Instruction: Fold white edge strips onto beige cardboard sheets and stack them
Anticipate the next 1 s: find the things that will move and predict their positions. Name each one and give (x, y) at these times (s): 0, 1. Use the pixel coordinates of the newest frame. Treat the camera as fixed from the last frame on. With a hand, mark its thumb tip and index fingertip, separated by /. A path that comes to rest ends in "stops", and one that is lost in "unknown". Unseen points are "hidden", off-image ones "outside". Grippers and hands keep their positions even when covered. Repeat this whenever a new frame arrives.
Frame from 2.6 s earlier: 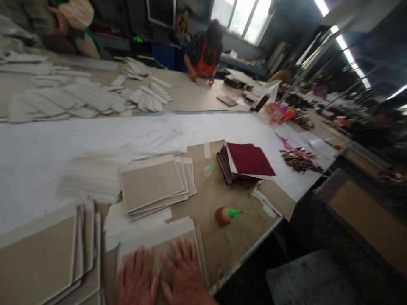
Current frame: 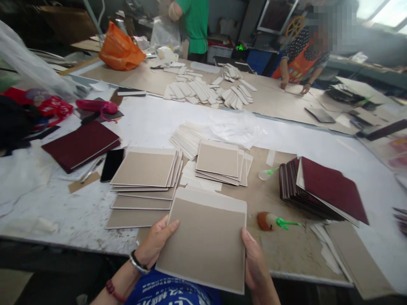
beige cardboard sheet with white edging: (205, 240) (203, 225)
left hand: (180, 222)/(184, 213) (188, 214)/(187, 210)
right hand: (241, 228)/(229, 222) (236, 217)/(227, 215)

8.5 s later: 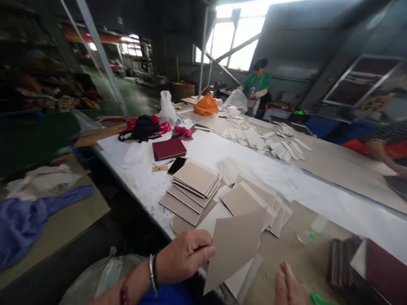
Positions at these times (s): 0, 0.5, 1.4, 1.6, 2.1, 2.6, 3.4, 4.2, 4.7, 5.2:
beige cardboard sheet: (234, 247) (224, 259) (222, 241) stops
left hand: (215, 248)/(201, 257) (209, 226)/(200, 231) (207, 216)/(205, 220) (208, 215)/(206, 219) (207, 217)/(205, 219) (205, 219)/(204, 220) stops
right hand: (274, 273)/(272, 263) (252, 303)/outside (243, 275)/(239, 287) (242, 275)/(238, 287) (241, 276)/(238, 287) (240, 278)/(238, 288) stops

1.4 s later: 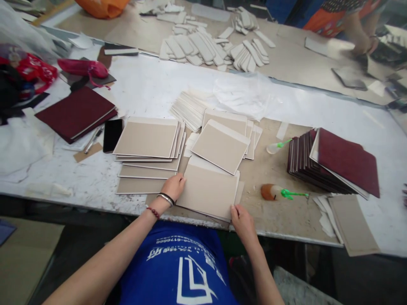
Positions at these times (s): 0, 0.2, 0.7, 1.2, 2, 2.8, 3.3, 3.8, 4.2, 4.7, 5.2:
left hand: (184, 179)/(184, 184) (185, 178)/(185, 181) (185, 179)/(184, 181) (184, 182)/(183, 184) (186, 183)/(182, 184) (186, 183)/(182, 184) (186, 183)/(182, 185) (186, 184)/(183, 185) (186, 185)/(184, 185) (193, 201)/(194, 184) (194, 202)/(195, 184)

